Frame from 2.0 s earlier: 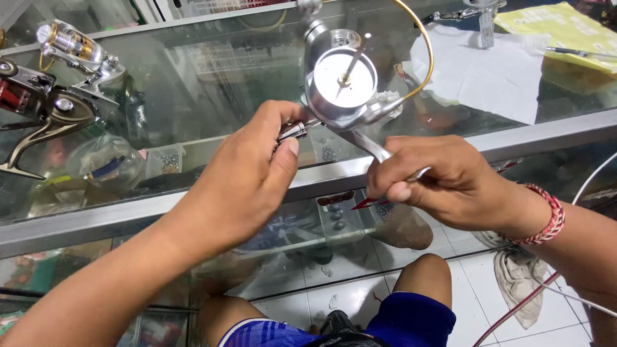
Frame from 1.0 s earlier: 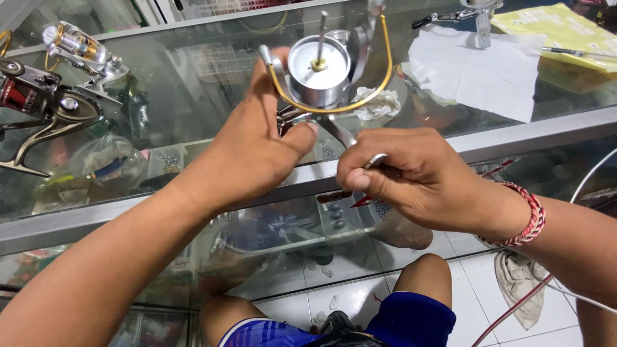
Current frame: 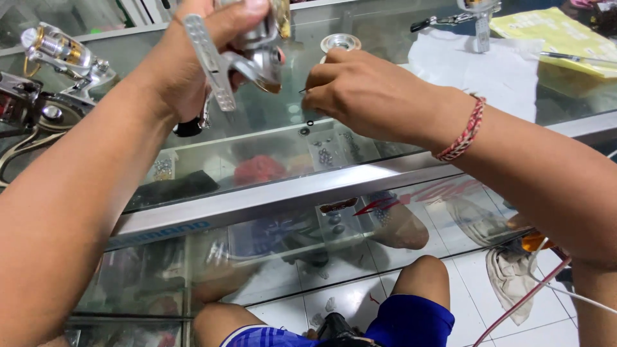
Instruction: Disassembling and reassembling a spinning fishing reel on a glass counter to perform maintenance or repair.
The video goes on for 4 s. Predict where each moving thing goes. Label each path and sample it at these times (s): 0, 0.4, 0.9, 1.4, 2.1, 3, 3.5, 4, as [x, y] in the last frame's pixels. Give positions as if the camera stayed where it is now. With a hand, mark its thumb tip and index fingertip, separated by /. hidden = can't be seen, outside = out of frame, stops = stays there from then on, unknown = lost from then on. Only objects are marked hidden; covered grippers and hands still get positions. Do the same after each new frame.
silver spinning reel with gold bail: [253, 50] [256, 59] [257, 58] [257, 63] [256, 58] [273, 57] stops
small handle screw cap: hidden [296, 81] [299, 86] [301, 91] [303, 72] [313, 71] hidden hidden
left hand: [268, 13]/[262, 18] [274, 41]/[260, 15] [270, 43]/[249, 37] [267, 44]/[251, 25] [251, 24]/[256, 2] [281, 49]/[251, 21] [292, 63]/[237, 15] [293, 66]/[237, 19]
right hand: [307, 112]/[314, 113] [336, 69]/[310, 75] [307, 86]/[287, 89] [309, 87]/[294, 90] [299, 85]/[300, 57] [312, 90]/[318, 72] [310, 95]/[308, 81] [308, 84]/[309, 80]

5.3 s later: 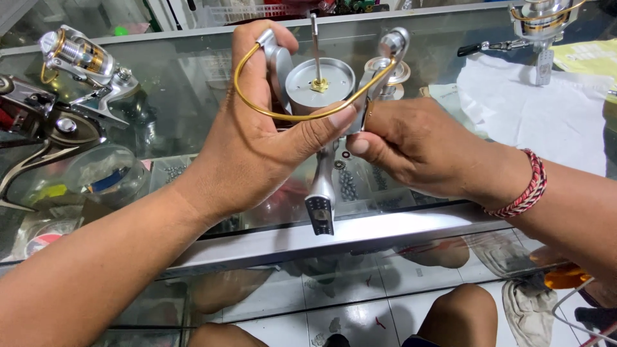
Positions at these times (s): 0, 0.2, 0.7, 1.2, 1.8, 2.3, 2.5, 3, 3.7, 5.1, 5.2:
silver spinning reel with gold bail: [322, 102] [320, 97] [317, 92] [311, 89] [313, 90] [314, 93] [314, 92] [310, 89] [313, 92] [309, 86] [309, 86]
small handle screw cap: [351, 140] [358, 130] [351, 128] [353, 122] [353, 123] [356, 123] [355, 123] [350, 119] [351, 121] [348, 116] [348, 117]
left hand: [348, 112]/[298, 57] [343, 102]/[295, 51] [343, 101]/[290, 53] [337, 95]/[283, 45] [342, 96]/[284, 45] [341, 99]/[283, 48] [341, 99]/[284, 47] [336, 94]/[280, 43] [340, 98]/[287, 53] [337, 90]/[278, 50] [337, 90]/[279, 47]
right hand: [356, 144]/[376, 148] [352, 150]/[365, 148] [355, 135]/[378, 145] [349, 140]/[357, 114] [345, 150]/[347, 112] [378, 133]/[361, 124] [377, 148]/[386, 149] [354, 142]/[350, 113] [355, 129]/[358, 136] [341, 161]/[351, 162] [343, 142]/[352, 115]

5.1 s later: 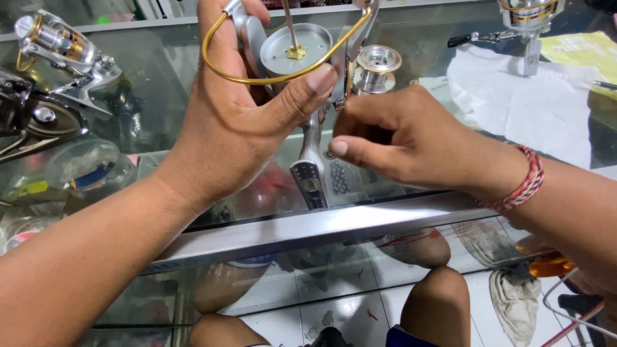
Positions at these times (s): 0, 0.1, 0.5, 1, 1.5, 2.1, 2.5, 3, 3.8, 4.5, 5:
silver spinning reel with gold bail: [299, 71] [299, 71] [301, 73] [304, 75] [305, 78] stops
left hand: [328, 75]/[266, 32] [328, 75]/[267, 30] [329, 79]/[273, 35] [332, 81]/[273, 32] [332, 84]/[273, 35] [331, 83]/[273, 32] [331, 84]/[270, 32] [332, 83]/[273, 33] [331, 83]/[273, 31] [335, 88]/[280, 39] [333, 89]/[274, 36]
right hand: [333, 150]/[342, 152] [335, 131]/[343, 103] [338, 144]/[326, 100] [349, 146]/[352, 158] [347, 141]/[352, 147] [343, 134]/[327, 101] [339, 140]/[345, 145] [342, 133]/[344, 133] [340, 130]/[350, 131] [337, 131]/[336, 100] [336, 135]/[336, 114]

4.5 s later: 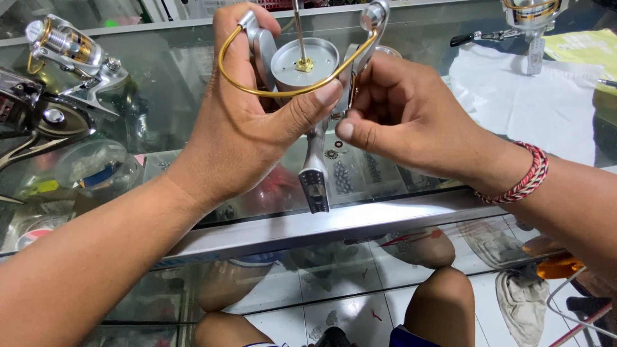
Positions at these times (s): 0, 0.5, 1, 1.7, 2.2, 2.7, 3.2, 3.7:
silver spinning reel with gold bail: [307, 82] [305, 80] [309, 85] [311, 90] [308, 88] [319, 104] [308, 92] [311, 89]
small handle screw cap: [338, 116] [334, 114] [337, 119] hidden hidden hidden [338, 124] [336, 129]
left hand: [332, 88]/[279, 40] [331, 89]/[272, 37] [335, 92]/[281, 42] [340, 98]/[288, 46] [335, 97]/[282, 45] [345, 121]/[298, 58] [331, 90]/[287, 54] [334, 91]/[290, 49]
right hand: [336, 130]/[335, 100] [335, 134]/[336, 113] [338, 127]/[331, 113] [340, 124]/[325, 121] [337, 135]/[350, 141] [348, 134]/[376, 165] [343, 134]/[364, 143] [343, 134]/[353, 141]

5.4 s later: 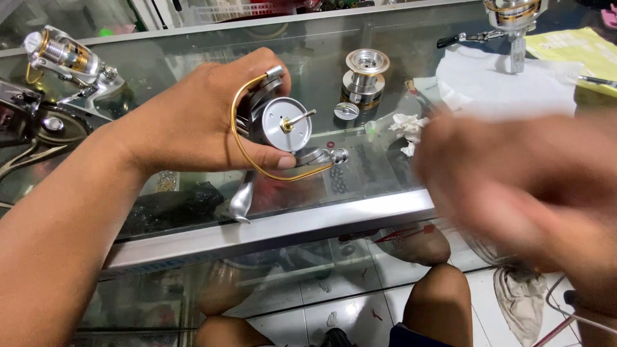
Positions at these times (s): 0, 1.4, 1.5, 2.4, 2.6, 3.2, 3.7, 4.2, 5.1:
small toothed metal washer: hidden hidden hidden [329, 113] [326, 117] [332, 93] [338, 98] [331, 107] [325, 118]
left hand: [291, 169]/[274, 103] [281, 157]/[279, 84] [281, 157]/[278, 82] [288, 155]/[283, 73] stops
right hand: [527, 155]/[514, 156] [335, 159]/[330, 153] [337, 157]/[335, 151] [331, 125]/[325, 108] [328, 127]/[322, 111] [334, 84]/[336, 87] [333, 110]/[326, 103] [329, 122]/[323, 105] [319, 136]/[315, 117]

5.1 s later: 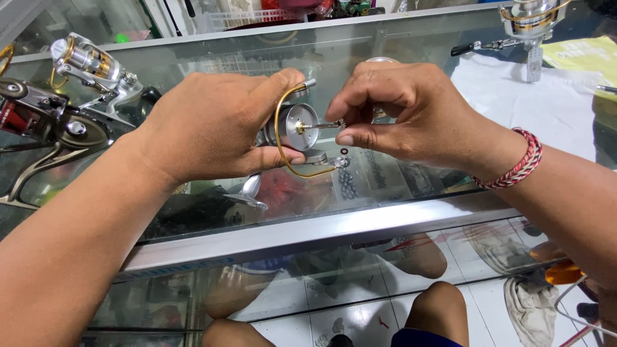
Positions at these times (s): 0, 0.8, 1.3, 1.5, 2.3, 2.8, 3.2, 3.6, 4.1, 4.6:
right hand: [334, 141]/[330, 122] [329, 132]/[322, 125] [339, 128]/[321, 126] [341, 124]/[322, 128] [349, 113]/[329, 131] [353, 116]/[331, 133] [343, 116]/[328, 137] [341, 133]/[325, 139] [343, 143]/[331, 134] [339, 141]/[336, 125]

